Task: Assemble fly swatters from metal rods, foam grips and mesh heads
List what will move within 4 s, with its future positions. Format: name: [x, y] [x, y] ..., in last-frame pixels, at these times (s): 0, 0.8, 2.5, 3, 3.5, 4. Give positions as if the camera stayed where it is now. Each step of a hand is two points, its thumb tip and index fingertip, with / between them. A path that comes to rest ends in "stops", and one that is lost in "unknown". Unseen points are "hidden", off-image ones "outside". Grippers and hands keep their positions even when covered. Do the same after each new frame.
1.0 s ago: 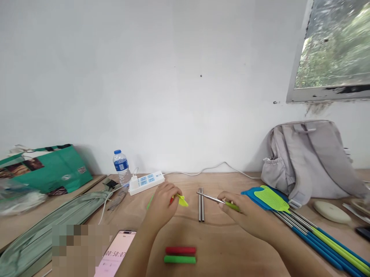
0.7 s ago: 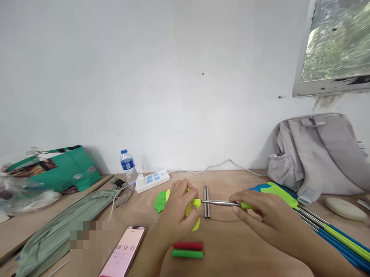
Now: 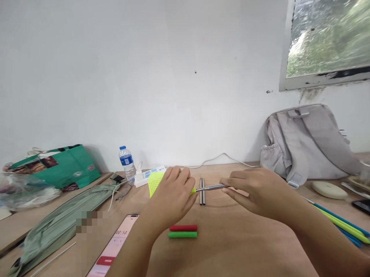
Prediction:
yellow-green mesh swatter head: [160, 184] [165, 189] [143, 176] [111, 177] [102, 172] [66, 198]
metal rod with yellow-green grip: [224, 186] [227, 185] [225, 183] [210, 190] [209, 181] [182, 180]
left hand: [196, 192]/[190, 193] [204, 199]/[197, 194] [175, 182]/[172, 189] [196, 183]/[202, 187] [173, 173]/[178, 178] [203, 182]/[210, 173]
right hand: [229, 188]/[224, 188] [224, 188]/[224, 185] [243, 181]/[236, 181] [234, 199]/[235, 205] [250, 190]/[249, 199] [229, 181]/[227, 178]

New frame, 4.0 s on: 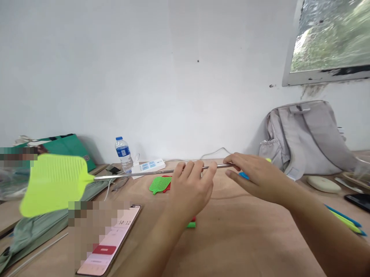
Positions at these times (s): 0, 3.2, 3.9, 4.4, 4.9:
yellow-green mesh swatter head: [55, 183] [68, 175] [75, 175] [81, 174] [127, 161]
metal rod with yellow-green grip: [182, 170] [230, 164] [237, 161] [246, 159] [249, 149]
right hand: [230, 171]/[227, 169] [338, 150]/[367, 158] unknown

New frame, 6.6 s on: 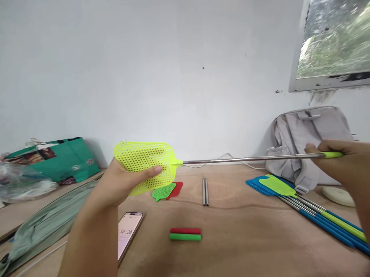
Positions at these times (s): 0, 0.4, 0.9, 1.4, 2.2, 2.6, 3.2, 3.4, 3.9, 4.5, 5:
yellow-green mesh swatter head: [146, 165] [167, 171] [197, 180] [210, 179] [256, 180] [269, 180] [274, 183] stops
metal rod with yellow-green grip: [264, 158] [248, 166] [249, 180] [253, 182] [309, 205] [331, 214] [320, 219] stops
green mesh swatter head: [163, 192] [163, 192] [163, 192] [163, 192] [163, 192] [163, 192] [164, 188] [165, 188] [172, 188] [168, 176] [165, 179]
telescopic metal rod: [207, 192] [207, 192] [207, 192] [207, 192] [207, 192] [207, 192] [207, 192] [207, 190] [214, 190] [218, 182] [195, 194]
left hand: [165, 165]/[160, 152] [182, 173]/[179, 160] [208, 184]/[207, 172] [219, 184]/[212, 169] [172, 156]/[166, 157] [179, 164]/[174, 167] [174, 196]/[169, 185] [172, 195]/[168, 188] [171, 194]/[172, 189] [171, 178]/[173, 178] [167, 178]/[168, 176]
right hand: [310, 147]/[323, 156] [268, 162]/[279, 171] [251, 178]/[253, 184] [239, 188]/[235, 184] unknown

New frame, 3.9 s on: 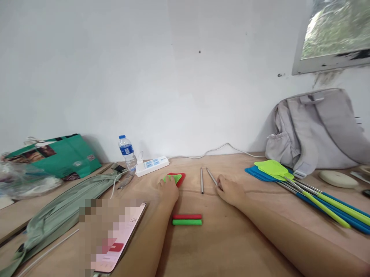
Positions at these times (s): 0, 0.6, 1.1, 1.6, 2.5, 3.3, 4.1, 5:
green mesh swatter head: [172, 178] [168, 168] [165, 170] [167, 168] [168, 169] [172, 164] [178, 157] [164, 168]
telescopic metal rod: [213, 178] [217, 171] [194, 183] [194, 186] [196, 189] [203, 180] [204, 181] [195, 185]
left hand: [171, 184]/[173, 180] [171, 170]/[172, 170] [167, 170]/[168, 168] [170, 169]/[171, 166] [170, 169]/[173, 167] [185, 170]/[182, 169] [195, 167]/[194, 167] [189, 175]/[186, 176]
right hand: [218, 187]/[218, 185] [222, 174]/[218, 174] [206, 194]/[201, 192] [206, 197]/[201, 196] [206, 197]/[204, 202] [212, 184]/[210, 191] [217, 180]/[217, 190] [206, 192]/[206, 185]

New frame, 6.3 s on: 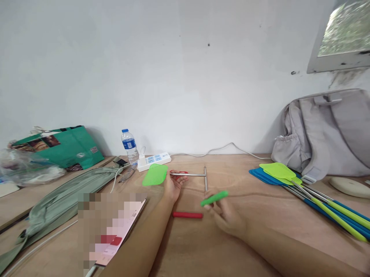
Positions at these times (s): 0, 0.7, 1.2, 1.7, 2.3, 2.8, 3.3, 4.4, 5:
green mesh swatter head: [156, 175] [159, 174] [158, 173] [149, 167] [133, 159] [121, 156] [137, 140] [185, 156] [188, 160]
telescopic metal rod: [188, 175] [192, 176] [192, 176] [191, 172] [196, 161] [209, 169] [209, 160] [241, 156] [236, 160]
green foam grip: [214, 199] [221, 182] [217, 181] [216, 179] [225, 166] [267, 176] [252, 171] [274, 156] [266, 160]
left hand: [170, 168]/[177, 173] [176, 168]/[180, 173] [175, 169]/[179, 173] [171, 162]/[176, 168] [172, 152]/[182, 159] [175, 152]/[197, 164] [195, 146]/[211, 147] [195, 162]/[175, 135] [197, 164]/[179, 141]
right hand: [203, 214]/[198, 210] [227, 178]/[221, 179] [223, 177]/[219, 178] [220, 177]/[217, 175] [224, 170]/[218, 170] [250, 179]/[240, 177] [239, 172]/[229, 169] [262, 160]/[255, 159] [251, 164]/[245, 163]

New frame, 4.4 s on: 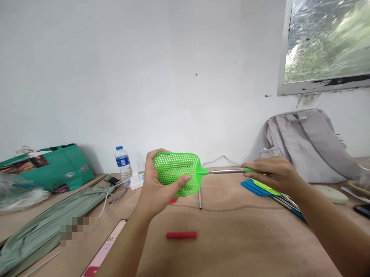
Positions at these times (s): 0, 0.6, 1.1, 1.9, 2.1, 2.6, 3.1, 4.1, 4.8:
green mesh swatter head: [178, 173] [180, 177] [175, 172] [152, 175] [130, 167] [112, 175] [73, 180] [38, 195] [28, 180]
telescopic metal rod: [227, 171] [223, 174] [221, 172] [210, 176] [204, 168] [199, 166] [185, 171] [163, 178] [150, 178]
green foam grip: [252, 170] [248, 174] [242, 172] hidden hidden hidden hidden hidden hidden
left hand: [186, 178]/[168, 155] [188, 180]/[172, 160] [183, 175]/[165, 150] [186, 180]/[187, 182] [163, 174]/[164, 177] [160, 172]/[159, 169] [151, 170]/[145, 180] [191, 179]/[197, 171] [179, 176]/[185, 176]
right hand: [246, 173]/[241, 172] [238, 177]/[234, 176] [237, 176]/[233, 174] [231, 175]/[233, 175] [249, 165]/[249, 164] [255, 162]/[255, 161] [258, 166]/[259, 166] [248, 169]/[252, 169] [248, 172]/[251, 171]

